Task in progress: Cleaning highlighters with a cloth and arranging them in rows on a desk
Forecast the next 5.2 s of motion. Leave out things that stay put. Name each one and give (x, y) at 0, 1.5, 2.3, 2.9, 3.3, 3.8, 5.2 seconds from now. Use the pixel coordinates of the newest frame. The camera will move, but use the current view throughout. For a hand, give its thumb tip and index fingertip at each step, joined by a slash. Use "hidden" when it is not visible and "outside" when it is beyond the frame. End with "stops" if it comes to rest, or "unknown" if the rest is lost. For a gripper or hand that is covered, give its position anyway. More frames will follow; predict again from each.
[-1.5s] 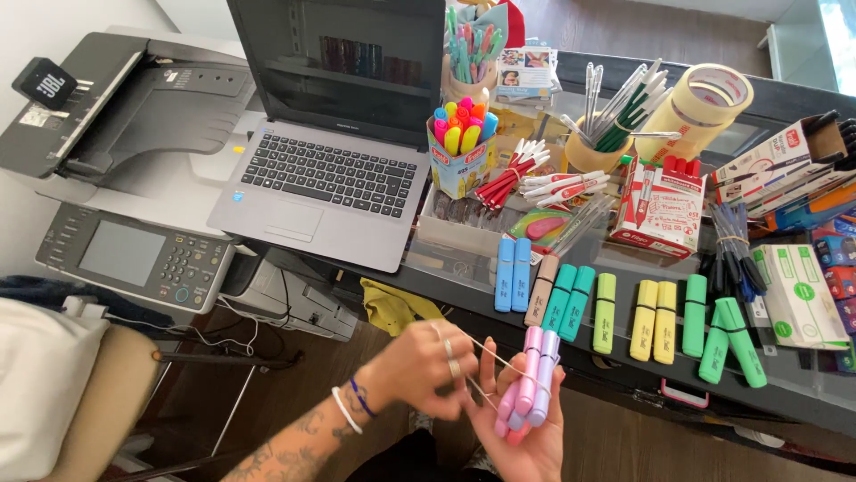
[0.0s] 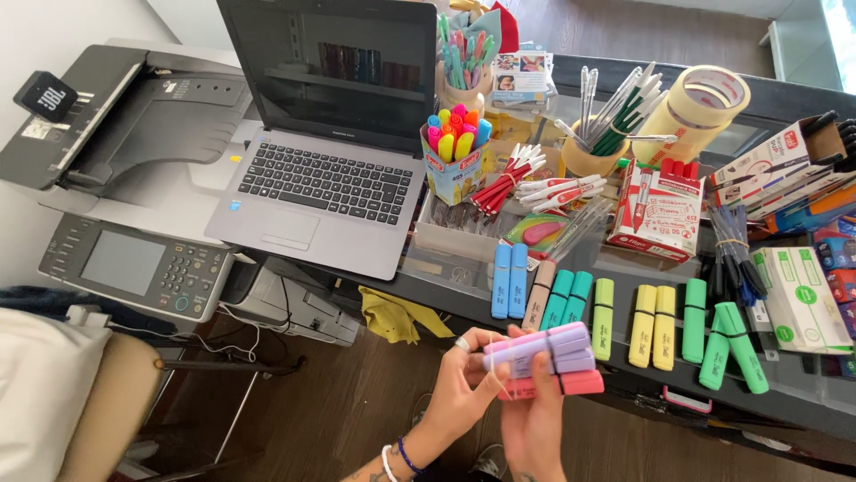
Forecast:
bundle of pink and purple highlighters: (543, 361) (457, 277) (465, 366) (475, 381) (469, 392) (455, 402) (457, 437)
thin pale rubber band: (494, 367) (433, 303) (438, 401) (452, 406) (433, 416) (432, 409) (442, 465)
left hand: (510, 370)/(508, 350) (473, 319)/(434, 307) (480, 420)/(468, 402) (452, 441)/(471, 410) (470, 440)/(485, 398) (474, 422)/(472, 418) outside/(470, 466)
right hand: (542, 355)/(527, 333) (448, 297)/(455, 244) (430, 382)/(446, 346) (457, 376)/(479, 339) (446, 400)/(463, 364) (445, 410)/(464, 330) (460, 456)/(468, 399)

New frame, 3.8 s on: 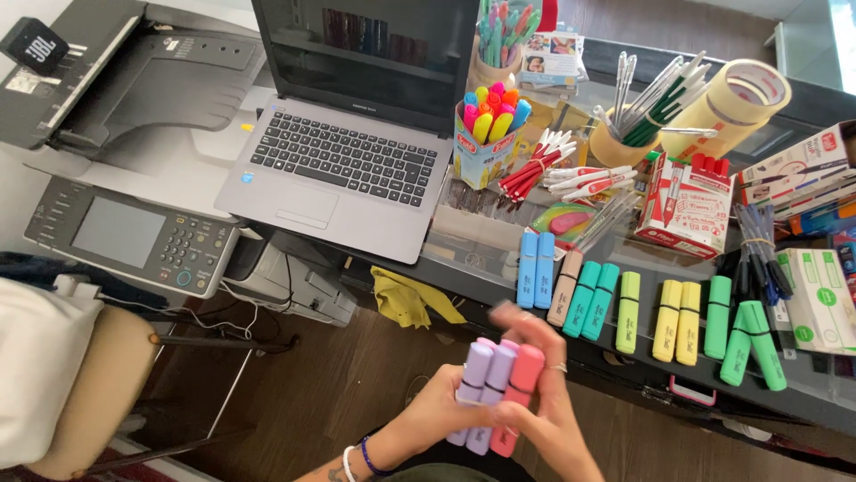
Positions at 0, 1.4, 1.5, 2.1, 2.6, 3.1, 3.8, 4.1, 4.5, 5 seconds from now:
bundle of pink and purple highlighters: (495, 395) (486, 428) (487, 429) (490, 423) (496, 386) (508, 388) (517, 398) (522, 399) (522, 404) (529, 404)
thin pale rubber band: (471, 400) (471, 455) (474, 457) (486, 440) (466, 407) hidden hidden hidden hidden hidden
left hand: (510, 414)/(504, 409) (494, 478)/(499, 457) (489, 480)/(493, 460) (493, 472)/(493, 448) (498, 430)/(496, 398) (506, 416)/(508, 390) (514, 428)/(517, 403) (516, 418)/(515, 400) (511, 420)/(538, 387) (519, 428)/(538, 396)
right hand: (496, 405)/(509, 323) (488, 446)/(494, 390) (488, 443)/(494, 389) (532, 408)/(508, 369) (489, 411)/(492, 360) (493, 416)/(499, 362) (497, 419)/(504, 370) (503, 420)/(509, 372) (505, 423)/(519, 379) (515, 427)/(523, 380)

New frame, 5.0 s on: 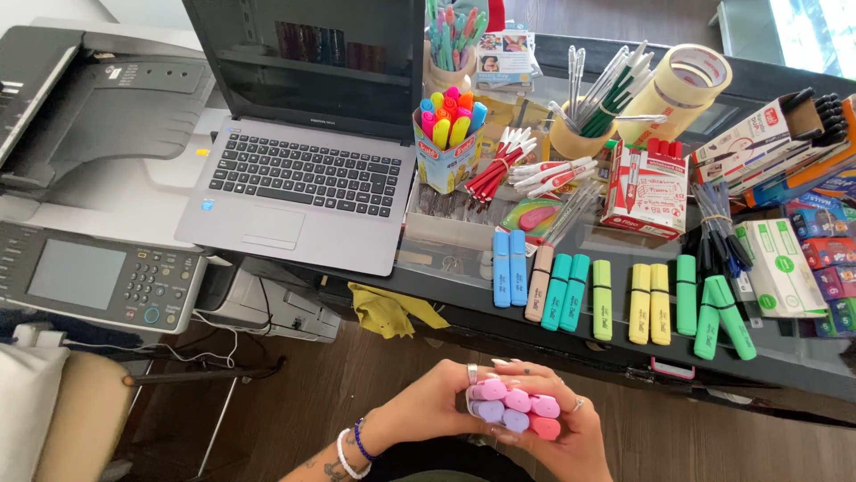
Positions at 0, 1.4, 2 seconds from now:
bundle of pink and purple highlighters: (512, 407) (468, 245) (474, 248)
left hand: (505, 433)/(521, 397) (466, 280)/(451, 264) (475, 285)/(457, 269)
right hand: (500, 432)/(505, 384) (463, 265)/(471, 233) (466, 270)/(458, 213)

